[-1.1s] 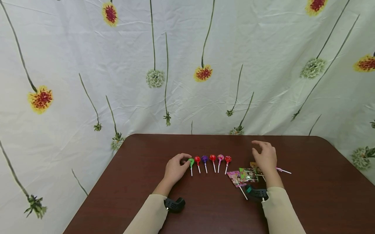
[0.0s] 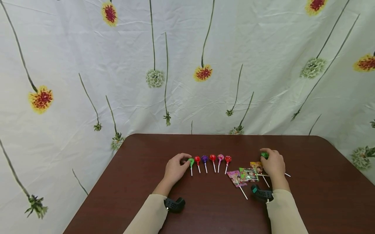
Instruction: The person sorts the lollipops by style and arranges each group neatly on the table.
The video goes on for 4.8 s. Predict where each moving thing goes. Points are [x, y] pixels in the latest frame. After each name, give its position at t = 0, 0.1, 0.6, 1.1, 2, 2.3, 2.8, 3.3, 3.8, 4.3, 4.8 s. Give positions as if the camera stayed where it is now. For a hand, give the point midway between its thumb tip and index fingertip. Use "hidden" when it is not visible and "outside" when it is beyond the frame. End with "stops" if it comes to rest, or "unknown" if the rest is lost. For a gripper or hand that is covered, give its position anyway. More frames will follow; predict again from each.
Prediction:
green round lollipop: [265, 156] [265, 156] [265, 156] [263, 152] [253, 149] [246, 150] [239, 152] [237, 156] [237, 159] stops
right hand: [254, 153] [254, 153] [254, 153] [253, 147] [243, 144] [237, 145] [231, 147] [229, 151] [228, 154] [230, 152] [233, 149]

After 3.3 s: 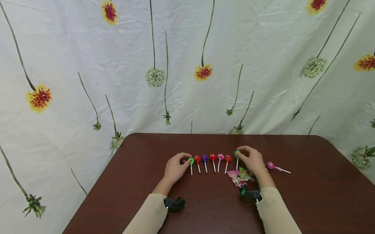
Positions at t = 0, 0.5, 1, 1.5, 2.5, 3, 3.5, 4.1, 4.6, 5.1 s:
right hand: [229, 150] [228, 154] [230, 151] [233, 148] [242, 153] [245, 157] [244, 160] [244, 163] [244, 163] [244, 160]

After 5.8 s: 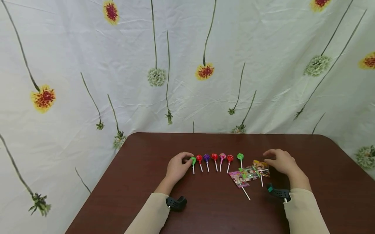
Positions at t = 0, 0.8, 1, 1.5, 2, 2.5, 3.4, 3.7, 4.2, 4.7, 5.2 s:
pink round lollipop: hidden [282, 160] [278, 156] [267, 147] [256, 150] [250, 154] [248, 159] stops
left hand: [186, 158] [186, 157] [186, 157] [186, 157] [186, 157] [186, 157] [186, 158] [186, 157] [183, 153] [209, 163] [230, 182]
right hand: [256, 158] [268, 162] [266, 155] [258, 142] [248, 146] [242, 150] [239, 155] [240, 153] [244, 154] [249, 159] [251, 168]

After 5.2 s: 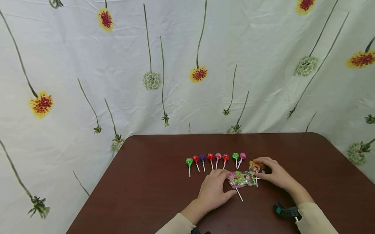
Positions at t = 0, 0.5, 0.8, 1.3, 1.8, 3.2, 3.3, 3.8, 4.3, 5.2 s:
flat lollipop in pink wrapper: [234, 180] [234, 181] [233, 181] [232, 182] [228, 185] [197, 190] [195, 191] [191, 190] stops
flat lollipop in orange wrapper: [257, 168] [258, 173] [258, 174] [258, 175] [259, 175] [250, 169] [249, 169] [242, 168] [224, 171] [207, 188]
left hand: [225, 181] [228, 181] [228, 180] [227, 183] [220, 185] [191, 190] [188, 191] [182, 187] [180, 186] [183, 189]
right hand: [246, 167] [248, 174] [247, 176] [247, 174] [249, 174] [241, 168] [240, 168] [232, 168] [216, 171] [197, 186]

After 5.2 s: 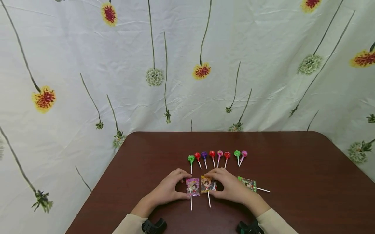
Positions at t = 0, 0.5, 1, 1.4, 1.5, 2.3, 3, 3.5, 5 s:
right hand: [199, 183] [198, 186] [199, 182] [208, 179] [213, 177] [241, 181] [235, 186] [239, 186] unknown

